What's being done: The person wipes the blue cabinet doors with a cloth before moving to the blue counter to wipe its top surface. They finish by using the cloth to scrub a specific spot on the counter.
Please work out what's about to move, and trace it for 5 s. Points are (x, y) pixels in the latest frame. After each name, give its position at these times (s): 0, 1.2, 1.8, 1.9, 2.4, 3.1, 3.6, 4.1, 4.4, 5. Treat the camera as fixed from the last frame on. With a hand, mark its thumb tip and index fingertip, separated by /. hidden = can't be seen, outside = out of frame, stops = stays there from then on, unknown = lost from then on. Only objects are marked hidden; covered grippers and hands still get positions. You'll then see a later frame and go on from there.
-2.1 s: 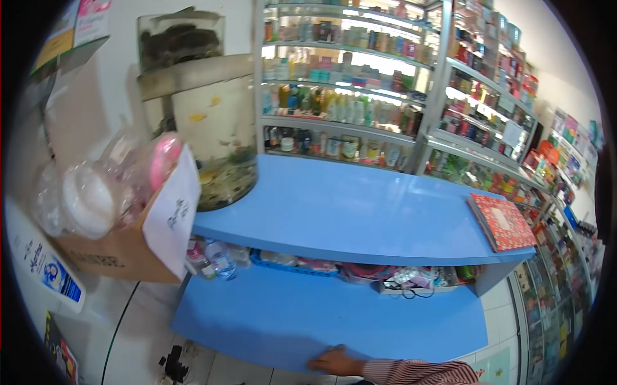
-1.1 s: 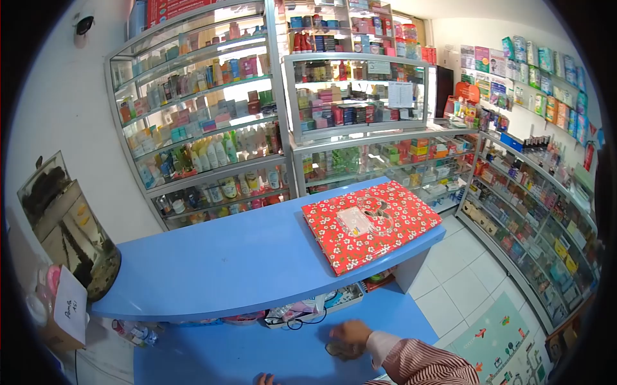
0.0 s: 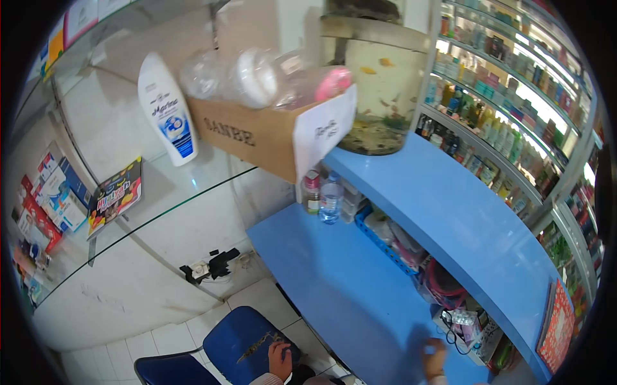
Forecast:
left hand: (292, 351)/(287, 342) (315, 335)/(310, 321) stops
right hand: (427, 351)/(430, 344) (298, 278)/(294, 275) stops

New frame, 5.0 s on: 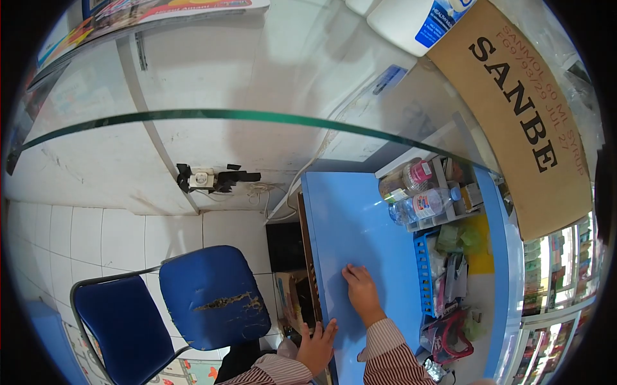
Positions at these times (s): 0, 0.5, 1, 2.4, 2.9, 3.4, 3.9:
right hand: (350, 279)/(345, 270) (331, 304)/(325, 293) (330, 306)/(324, 294) (328, 308)/(324, 295) (330, 301)/(326, 289) (332, 300)/(327, 287) (332, 296)/(327, 283)

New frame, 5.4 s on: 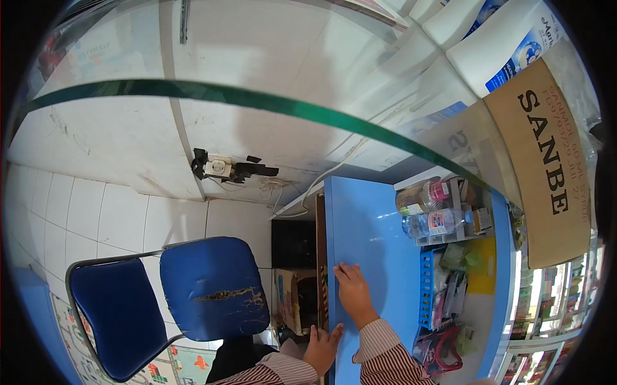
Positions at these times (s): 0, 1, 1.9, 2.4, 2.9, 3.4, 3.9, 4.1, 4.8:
right hand: (342, 280)/(337, 268) (341, 276)/(336, 266) (341, 277)/(337, 265) (342, 280)/(337, 270) (344, 295)/(341, 283) (353, 315)/(349, 304) (354, 308)/(350, 297) (353, 312)/(349, 302) (350, 311)/(348, 297)

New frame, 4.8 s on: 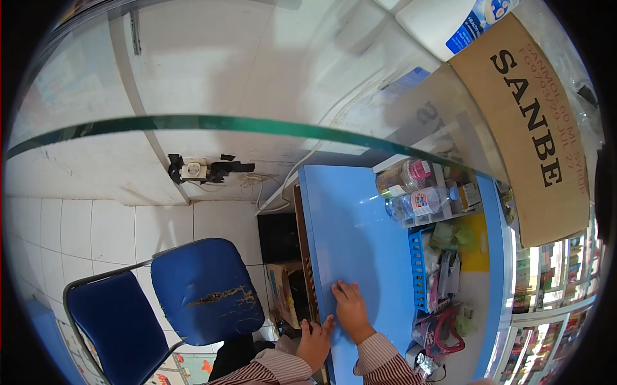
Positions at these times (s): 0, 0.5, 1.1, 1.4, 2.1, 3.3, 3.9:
left hand: (325, 340)/(331, 323) (325, 342)/(328, 325) (324, 341)/(329, 324) (325, 341)/(330, 323) (325, 340)/(331, 323) (303, 325)/(309, 311) (305, 348)/(309, 330)
right hand: (338, 302)/(334, 288) (330, 305)/(328, 291) (331, 304)/(329, 290) (331, 303)/(329, 288) (339, 303)/(336, 291) outside/(387, 383) outside

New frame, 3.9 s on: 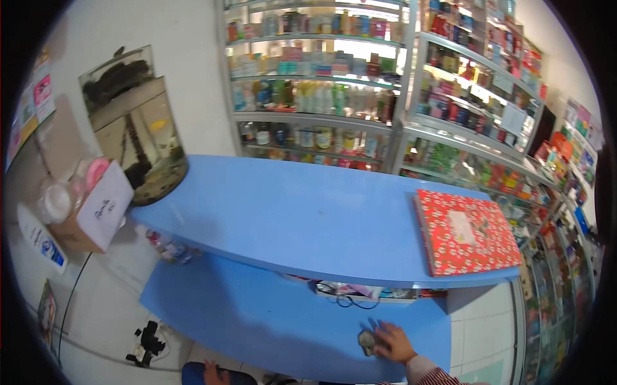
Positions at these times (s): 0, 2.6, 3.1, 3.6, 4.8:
small gray cloth: (367, 342) hidden hidden (370, 320) hidden

